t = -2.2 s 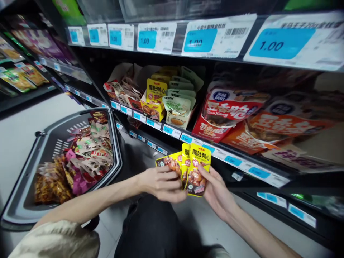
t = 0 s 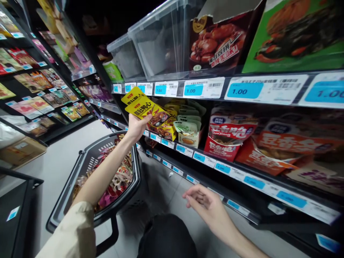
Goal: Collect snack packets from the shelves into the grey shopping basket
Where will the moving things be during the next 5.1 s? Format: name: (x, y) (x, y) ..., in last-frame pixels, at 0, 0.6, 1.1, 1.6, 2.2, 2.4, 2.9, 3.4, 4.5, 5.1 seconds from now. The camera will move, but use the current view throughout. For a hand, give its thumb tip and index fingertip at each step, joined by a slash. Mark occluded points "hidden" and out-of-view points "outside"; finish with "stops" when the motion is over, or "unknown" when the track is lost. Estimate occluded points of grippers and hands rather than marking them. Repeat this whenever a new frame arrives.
bunch of yellow snack packets: (145, 110) (159, 113) (160, 115) (161, 122) stops
bunch of red and white snack packets: hidden hidden hidden hidden hidden hidden (104, 173) (116, 176) (117, 176) (114, 171)
left hand: (155, 115)/(147, 103) (162, 122)/(160, 110) (166, 122)/(164, 104) (164, 125)/(162, 107) (89, 230)/(108, 210) (88, 235)/(110, 213) (98, 229)/(111, 217) (97, 228)/(111, 217) (96, 230)/(112, 218) (95, 233)/(112, 218)
right hand: (185, 195)/(186, 198) (183, 198)/(184, 203) (180, 202)/(184, 204) (183, 208)/(184, 209) (169, 243)/(155, 243) (158, 244)/(148, 238) (94, 187)/(101, 179) (113, 187)/(118, 183) (114, 185)/(119, 182) (113, 180)/(118, 178)

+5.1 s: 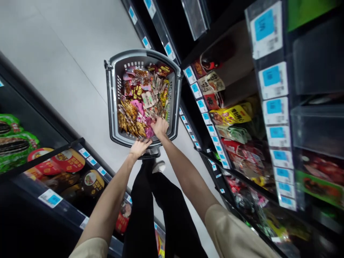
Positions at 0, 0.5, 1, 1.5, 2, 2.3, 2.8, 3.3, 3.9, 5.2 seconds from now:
bunch of red and white snack packets: (156, 116) (187, 164) outside hidden hidden hidden hidden hidden hidden hidden
left hand: (143, 147)/(151, 142) (144, 168)/(151, 160) outside unknown
right hand: (155, 123)/(156, 120) (193, 165)/(193, 157) outside unknown

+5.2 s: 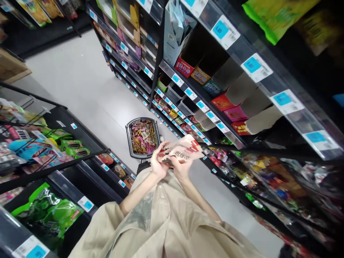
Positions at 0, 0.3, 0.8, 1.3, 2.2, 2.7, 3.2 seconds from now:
bunch of red and white snack packets: (183, 150) (187, 133) (163, 135) (147, 135) (179, 140) (179, 141) (181, 135)
left hand: (157, 146)/(164, 140) (179, 136)/(172, 127) (162, 141)/(157, 134) (146, 139)/(146, 131) (166, 115)/(166, 114) (170, 112)/(168, 111) (168, 112)/(167, 113)
right hand: (175, 155)/(183, 148) (179, 133)/(182, 129) (159, 138)/(160, 135) (149, 139)/(148, 133) (178, 140)/(184, 139) (177, 141)/(185, 140) (178, 136)/(185, 134)

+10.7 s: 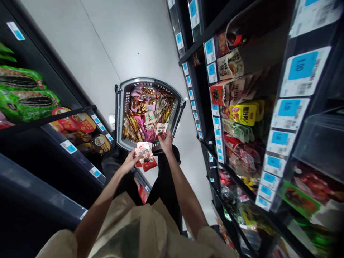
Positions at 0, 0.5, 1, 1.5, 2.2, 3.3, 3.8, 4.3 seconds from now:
bunch of red and white snack packets: (145, 156) (128, 165) outside hidden hidden hidden hidden hidden
single red and white snack packet: (161, 131) (159, 143) outside hidden hidden hidden hidden hidden
left hand: (144, 155)/(142, 150) (127, 165)/(126, 157) unknown
right hand: (158, 135)/(166, 129) (158, 137)/(160, 134) outside unknown

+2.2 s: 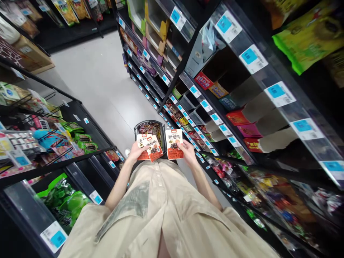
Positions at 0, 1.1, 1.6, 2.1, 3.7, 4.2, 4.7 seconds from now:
bunch of red and white snack packets: (149, 147) (150, 145) (150, 145) (151, 145) (172, 143) (174, 135) (182, 130)
single red and white snack packet: (174, 143) (162, 145) hidden hidden hidden hidden hidden
left hand: (150, 146)/(146, 140) (145, 136)/(151, 136) unknown
right hand: (177, 142)/(175, 141) (165, 145)/(166, 145) (159, 148)/(163, 141) (147, 162)/(146, 141) (174, 146)/(174, 132) (174, 137)/(175, 134) (181, 131)/(185, 129)

